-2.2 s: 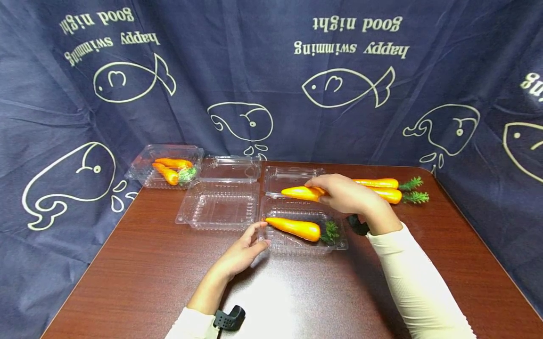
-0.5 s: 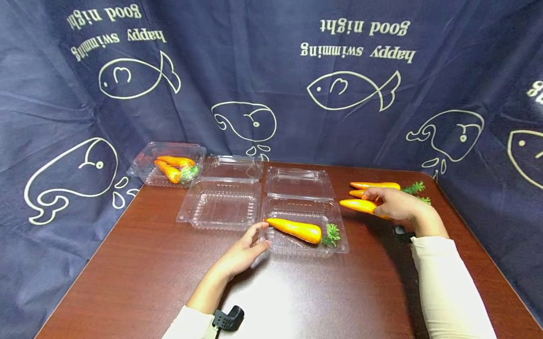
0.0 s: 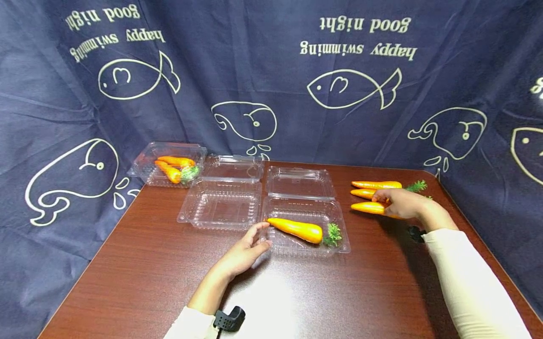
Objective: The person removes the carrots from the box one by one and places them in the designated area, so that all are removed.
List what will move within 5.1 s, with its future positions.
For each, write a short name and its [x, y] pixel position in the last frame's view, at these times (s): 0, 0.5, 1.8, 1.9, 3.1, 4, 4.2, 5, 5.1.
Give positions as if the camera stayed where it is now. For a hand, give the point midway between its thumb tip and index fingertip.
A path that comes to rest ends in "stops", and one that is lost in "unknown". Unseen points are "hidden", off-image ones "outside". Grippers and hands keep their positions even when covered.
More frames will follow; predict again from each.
right hand: [385, 210] [385, 209] [390, 207] [389, 207] [380, 200] [345, 192] [338, 193] [313, 212] [309, 214]

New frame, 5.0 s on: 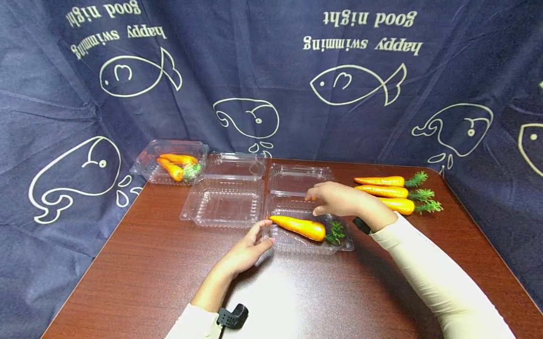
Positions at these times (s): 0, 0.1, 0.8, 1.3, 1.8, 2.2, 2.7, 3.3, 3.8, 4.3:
orange toy carrot: [305, 228] [305, 228] [305, 228] [306, 228] [306, 226] [308, 220] [319, 213] [346, 213] [370, 217] [389, 219]
right hand: [316, 210] [312, 212] [304, 223] [302, 226] [303, 225] [306, 220] [317, 212] [343, 212] [367, 216] [385, 217]

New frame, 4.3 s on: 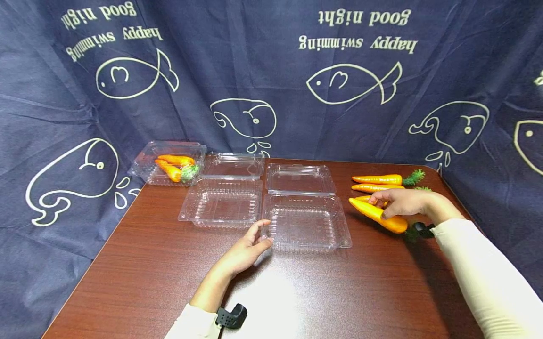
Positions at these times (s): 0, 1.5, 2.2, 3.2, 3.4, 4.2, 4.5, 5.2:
orange toy carrot: [386, 218] [398, 221] [396, 220] stops
right hand: [382, 215] [394, 220] [398, 218] [395, 215] [381, 209] [348, 212] [346, 212] [342, 205]

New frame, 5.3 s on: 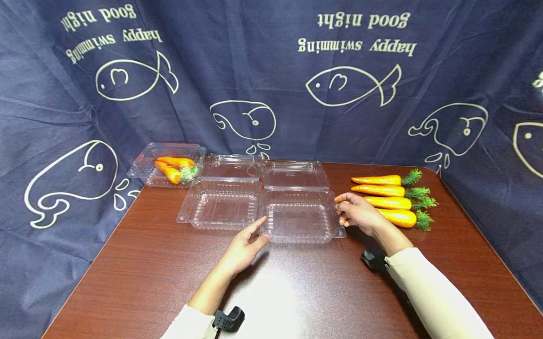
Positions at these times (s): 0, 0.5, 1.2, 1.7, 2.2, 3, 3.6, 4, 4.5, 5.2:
closed clear plastic box with two carrots: [168, 166] [168, 166] [169, 166] [169, 166] [168, 166] [160, 175] [152, 190] [147, 198] [141, 209] [127, 228]
left hand: [272, 227] [251, 228] [179, 173] [171, 177] [173, 177] [164, 187] [152, 203] [145, 213] [140, 227] [131, 239]

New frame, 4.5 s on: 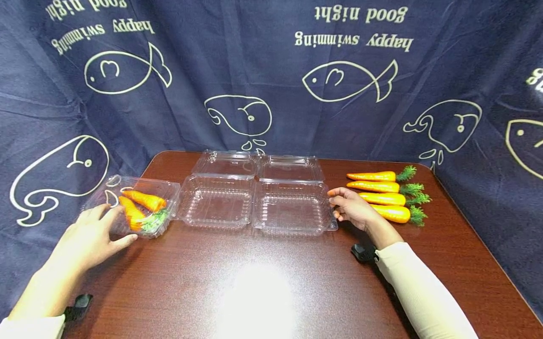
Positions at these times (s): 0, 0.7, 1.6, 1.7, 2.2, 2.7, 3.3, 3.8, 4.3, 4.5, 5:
open clear plastic clamshell box: [293, 195] [293, 195] [293, 195] [293, 195] [293, 195] [293, 195] [277, 193] [272, 192] [262, 193] [257, 193] [243, 191]
open clear plastic clamshell box: [221, 188] [221, 188] [221, 188] [221, 188] [221, 188] [221, 188] [206, 187] [200, 187] [192, 188] [187, 187] [175, 186]
closed clear plastic box with two carrots: [133, 206] [120, 226] [114, 242] [114, 240] [114, 239] [112, 248] [122, 246] [139, 248] [170, 252] [177, 254] [186, 254]
left hand: [133, 225] [123, 237] [109, 255] [111, 254] [112, 253] [104, 263] [116, 262] [136, 267] [168, 275] [175, 278] [185, 276]
right hand: [334, 199] [332, 197] [330, 197] [330, 197] [330, 197] [329, 197] [317, 197] [311, 194] [301, 195] [295, 195] [279, 194]

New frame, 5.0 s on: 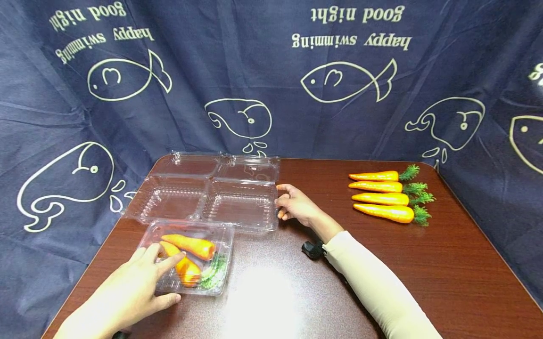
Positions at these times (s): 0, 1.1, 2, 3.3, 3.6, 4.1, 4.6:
open clear plastic clamshell box: [243, 193] [226, 191] stops
open clear plastic clamshell box: [176, 189] [161, 191] stops
closed clear plastic box with two carrots: [186, 257] [202, 259] [245, 260] [304, 254] [310, 244] [314, 225] [313, 216]
left hand: [186, 279] [206, 280] [246, 279] [279, 255] [278, 246] [280, 238] [284, 234]
right hand: [280, 196] [262, 191] [273, 195] [328, 224] [337, 218] [341, 200] [337, 190]

